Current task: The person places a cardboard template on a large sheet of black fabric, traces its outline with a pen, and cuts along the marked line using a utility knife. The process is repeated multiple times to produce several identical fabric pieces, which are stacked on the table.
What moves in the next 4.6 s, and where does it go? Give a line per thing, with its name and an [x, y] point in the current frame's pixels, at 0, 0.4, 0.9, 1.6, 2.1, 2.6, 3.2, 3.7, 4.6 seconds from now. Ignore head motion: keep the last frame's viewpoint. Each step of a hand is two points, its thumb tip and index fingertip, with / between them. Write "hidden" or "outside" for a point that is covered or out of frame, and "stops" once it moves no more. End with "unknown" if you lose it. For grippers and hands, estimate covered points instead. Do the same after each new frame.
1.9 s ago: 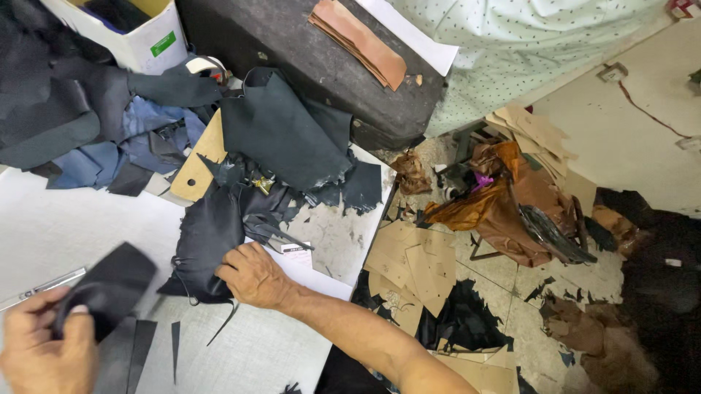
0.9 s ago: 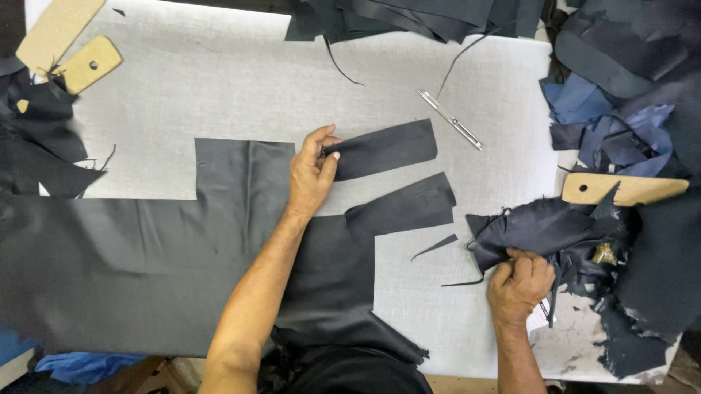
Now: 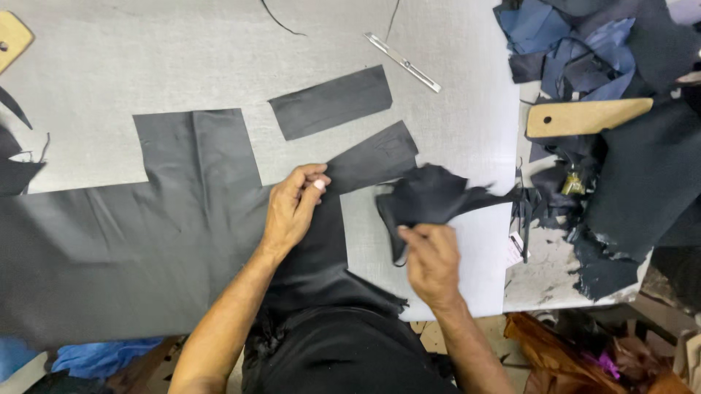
ragged black leather offcut: [425, 197] [385, 184] [391, 221] [378, 229] [384, 220] [363, 216] [342, 181] [320, 157] [310, 168]
rectangular black leather piece: [372, 158] [372, 158] [372, 158] [374, 79] [360, 48] [346, 15] stops
large black leather sheet: [142, 252] [142, 252] [142, 252] [142, 252] [106, 248] [48, 252] stops
left hand: [313, 178]/[317, 165] [333, 201]/[320, 183] [347, 212]/[339, 196] [374, 77]/[349, 57] [249, 235]/[243, 230] [339, 241]/[318, 216] [266, 193]/[247, 161] [227, 153]/[222, 128] [342, 225]/[336, 166]
right hand: [415, 241]/[402, 226] [463, 202]/[478, 185] [454, 254]/[466, 254] [440, 230]/[452, 211] [425, 218]/[437, 196] [384, 209]/[398, 195] [369, 188]/[382, 174] [389, 180]/[399, 175] [382, 207]/[390, 202]

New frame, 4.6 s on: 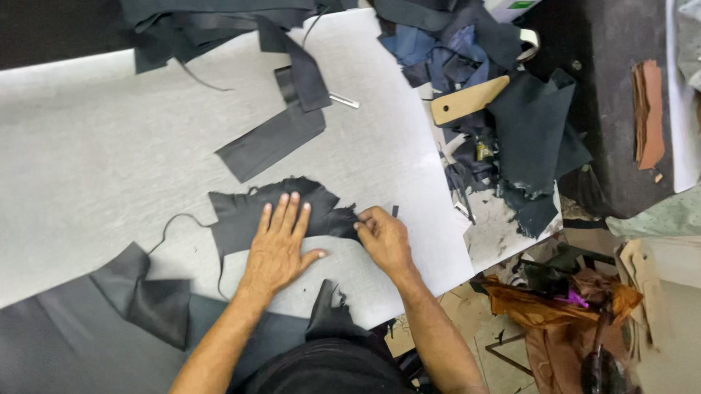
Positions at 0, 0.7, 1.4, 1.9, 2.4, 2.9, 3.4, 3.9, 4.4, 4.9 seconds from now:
ragged black leather offcut: [283, 213] [242, 201] stops
tan cardboard template: [470, 100] [418, 112] [241, 222] [249, 220] [264, 225] [250, 216] [258, 220] [252, 222] [253, 225] [245, 232]
silver utility knife: [343, 101] [343, 101] [343, 101] [316, 92] [384, 111] [376, 205] [372, 210] [243, 214] [266, 202] [310, 209]
left hand: [329, 253]/[308, 203] [215, 264]/[177, 241] [271, 265]/[240, 228] [283, 259]/[253, 221] [295, 269]/[265, 228] [286, 254]/[255, 214] [295, 262]/[262, 221] [294, 267]/[262, 228] [293, 269]/[261, 229] [291, 259]/[275, 211]
right hand: [358, 226]/[364, 220] [446, 112]/[439, 114] [280, 246]/[263, 241] [315, 94]/[304, 73] [380, 133]/[381, 117] [364, 220]/[369, 204] [359, 224]/[370, 212] [255, 217]/[237, 211] [288, 214]/[260, 199] [308, 226]/[306, 210]

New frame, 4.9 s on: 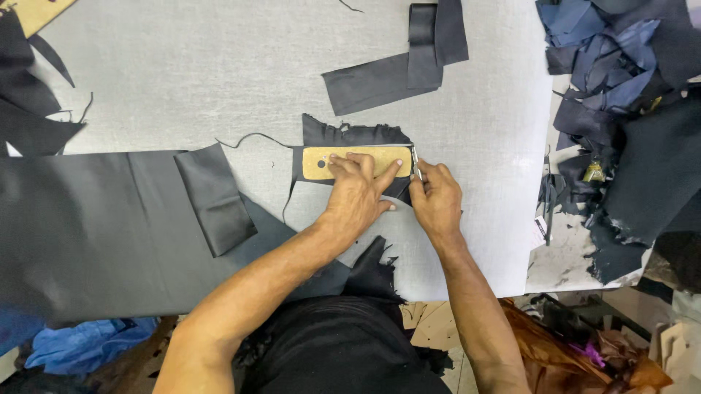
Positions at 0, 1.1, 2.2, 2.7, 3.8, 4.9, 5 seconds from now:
ragged black leather offcut: [367, 137] [367, 137] [367, 137] [367, 137] [450, 244] hidden hidden
tan cardboard template: [357, 163] [373, 158] [364, 152] [261, 39] stops
silver utility knife: [417, 164] [307, 183] [426, 168] [417, 146] [535, 320] [612, 127] [601, 132]
rectangular black leather piece: hidden hidden hidden [368, 157] [496, 62] stops
bunch of black leather scraps: hidden hidden hidden hidden hidden [463, 192] [457, 171]
left hand: [393, 206]/[397, 155] [376, 154]/[381, 154] [335, 155]/[378, 140] [282, 146]/[267, 123] [434, 283]/[436, 283] [447, 184]/[449, 161] [432, 170]/[437, 150]
right hand: [416, 181]/[419, 164] [310, 186]/[314, 176] [449, 182]/[438, 171] [419, 160]/[424, 154] [530, 332]/[527, 326] [598, 135]/[606, 115] [590, 140]/[594, 124]

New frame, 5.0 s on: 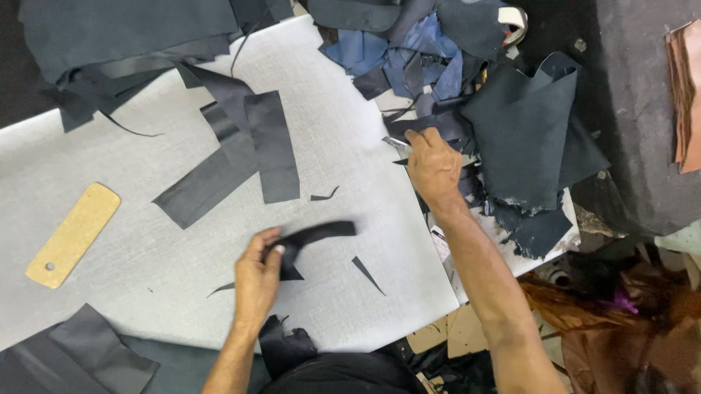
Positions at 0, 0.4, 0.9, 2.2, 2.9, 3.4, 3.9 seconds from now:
silver utility knife: [399, 144] [393, 172] [338, 304] [370, 227] [339, 218] [384, 155] [391, 192]
bunch of black leather scraps: [310, 235] [310, 223] [329, 240] [342, 236] [301, 256] [212, 267] [278, 273]
small dark leather scrap: hidden hidden [412, 128] [412, 128] [412, 128] [398, 133] [355, 172]
left hand: [281, 249]/[280, 228] [289, 226]/[279, 200] [260, 218]/[253, 214] [332, 224]/[325, 213] [281, 285]/[276, 282] [210, 281]/[190, 264] [268, 277]/[281, 264]
right hand: [415, 145]/[408, 133] [393, 188]/[384, 171] [353, 288]/[343, 277] [371, 235]/[382, 228] [328, 226]/[340, 226] [396, 162]/[396, 134] [381, 191]/[395, 171]

